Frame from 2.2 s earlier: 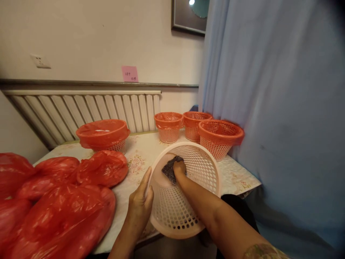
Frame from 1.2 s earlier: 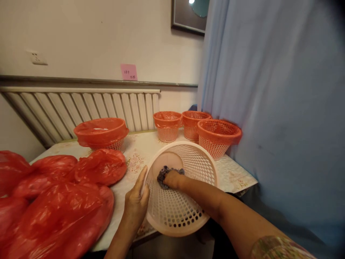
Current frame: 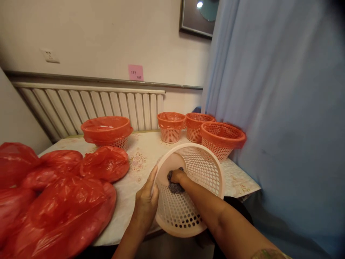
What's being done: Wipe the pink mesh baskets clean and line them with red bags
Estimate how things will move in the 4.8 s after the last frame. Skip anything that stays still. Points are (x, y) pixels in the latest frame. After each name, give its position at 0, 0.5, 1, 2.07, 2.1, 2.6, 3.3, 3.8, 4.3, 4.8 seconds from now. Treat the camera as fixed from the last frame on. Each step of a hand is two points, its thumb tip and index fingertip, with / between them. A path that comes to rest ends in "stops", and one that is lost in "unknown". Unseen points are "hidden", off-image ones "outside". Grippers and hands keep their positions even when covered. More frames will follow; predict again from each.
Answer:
gray cleaning cloth: hidden (170, 166) (166, 180) (169, 198) (170, 199) (180, 200) (183, 157) (177, 195) (188, 184) (187, 161)
left hand: (155, 185)/(155, 167) (153, 186)/(153, 169) (153, 188)/(152, 171) (150, 187)/(148, 170) stops

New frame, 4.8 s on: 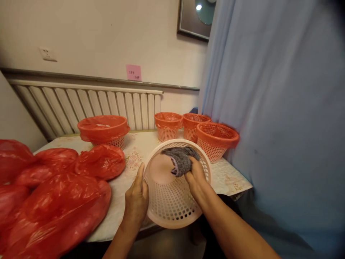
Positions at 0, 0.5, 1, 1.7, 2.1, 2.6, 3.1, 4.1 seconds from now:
pale pink mesh basket: (175, 182) (177, 184) (170, 180) (160, 172) (145, 171) (155, 175) (155, 174) (156, 171)
gray cleaning cloth: (181, 160) (212, 154) (198, 143) (194, 154) (193, 164) (165, 171) (150, 171) (151, 176)
left hand: (144, 181)/(142, 165) (144, 183)/(143, 166) (136, 179)/(133, 165) (180, 207)/(185, 191) (153, 185)/(157, 184) (152, 184)/(154, 182) (146, 186)/(147, 182) (151, 193)/(153, 192)
right hand: (187, 158)/(183, 156) (220, 150)/(221, 144) (197, 150)/(196, 142) (192, 147)/(193, 142) (198, 155)/(197, 152) (166, 183)/(162, 171) (153, 181)/(148, 170) (152, 191)/(149, 176)

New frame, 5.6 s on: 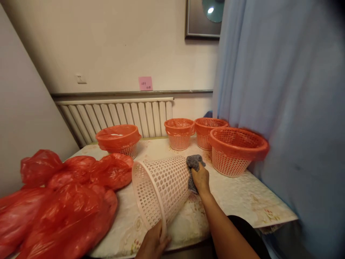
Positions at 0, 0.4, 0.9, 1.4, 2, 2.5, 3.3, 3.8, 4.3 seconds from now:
pale pink mesh basket: (162, 189) (156, 191) (160, 190) (155, 189) (159, 186) (158, 191) (157, 192) (153, 191) (159, 192)
gray cleaning cloth: (195, 170) (178, 176) (181, 171) (184, 174) (172, 179) (192, 175) (188, 170) (183, 177) (189, 170)
left hand: (172, 236)/(173, 220) (158, 188)/(159, 179) (176, 229)/(180, 212) (156, 183)/(161, 181) (170, 203)/(176, 196) (166, 196)/(168, 191) (182, 227)/(186, 215) (159, 182)/(164, 181) (180, 230)/(182, 215)
right hand: (193, 168)/(191, 164) (178, 181)/(175, 171) (183, 177)/(178, 166) (182, 180)/(181, 170) (174, 186)/(170, 170) (193, 170)/(193, 167) (188, 172)/(187, 166) (181, 181)/(180, 172) (189, 172)/(187, 165)

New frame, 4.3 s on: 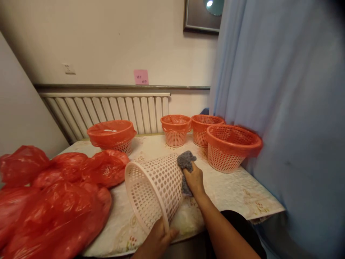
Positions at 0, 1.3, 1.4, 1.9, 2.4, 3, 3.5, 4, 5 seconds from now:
pale pink mesh basket: (155, 189) (157, 189) (161, 186) (166, 191) (172, 194) (167, 193) (162, 194) (157, 197) (159, 193)
gray cleaning cloth: (186, 167) (178, 176) (183, 170) (201, 165) (160, 181) (187, 169) (197, 179) (174, 181) (187, 174)
left hand: (177, 227)/(179, 212) (177, 216)/(174, 194) (162, 204)/(157, 186) (139, 191)/(142, 183) (151, 193)/(156, 189) (147, 197)/(153, 183) (134, 206)/(138, 193) (133, 204)/(135, 188) (133, 202)/(132, 188)
right hand: (186, 169)/(184, 162) (178, 187)/(177, 184) (183, 181)/(182, 178) (201, 160)/(203, 157) (163, 196)/(152, 190) (187, 174)/(187, 167) (193, 181)/(195, 176) (178, 183)/(173, 180) (186, 179)/(186, 178)

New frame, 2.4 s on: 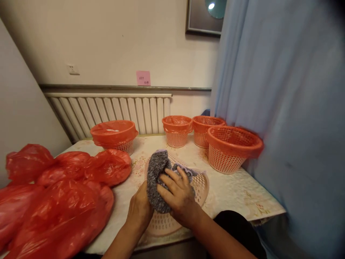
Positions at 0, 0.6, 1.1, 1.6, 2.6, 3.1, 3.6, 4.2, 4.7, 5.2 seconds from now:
pale pink mesh basket: (174, 192) (168, 192) (163, 193) (159, 196) (161, 191) (156, 191) (157, 189) (144, 170) (151, 180) (156, 179)
gray cleaning cloth: (162, 180) (188, 168) (198, 178) (175, 180) (189, 173) (191, 178) (194, 179) (200, 178) (202, 181) (192, 195)
left hand: (152, 191)/(157, 188) (149, 195)/(155, 182) (136, 204)/(140, 192) (135, 202)/(137, 186) (135, 200)/(134, 187) (126, 209)/(128, 199) (136, 212)/(135, 208) (128, 196)/(131, 191) (124, 187)/(129, 192) (126, 178)/(134, 187)
right hand: (165, 194)/(154, 187) (188, 174)/(188, 167) (194, 181)/(196, 176) (179, 182)/(174, 179) (187, 178)/(187, 177) (186, 182)/(187, 176) (188, 181)/(191, 176) (200, 169)/(201, 171) (196, 174)/(201, 170) (192, 176)/(196, 164)

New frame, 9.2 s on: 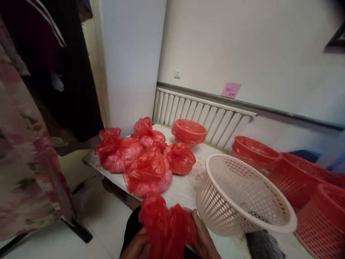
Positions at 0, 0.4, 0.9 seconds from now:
empty red plastic bag: (166, 227) (190, 237) (205, 253)
right hand: (195, 210)/(180, 209) (202, 238)/(196, 220) (220, 254)/(215, 241)

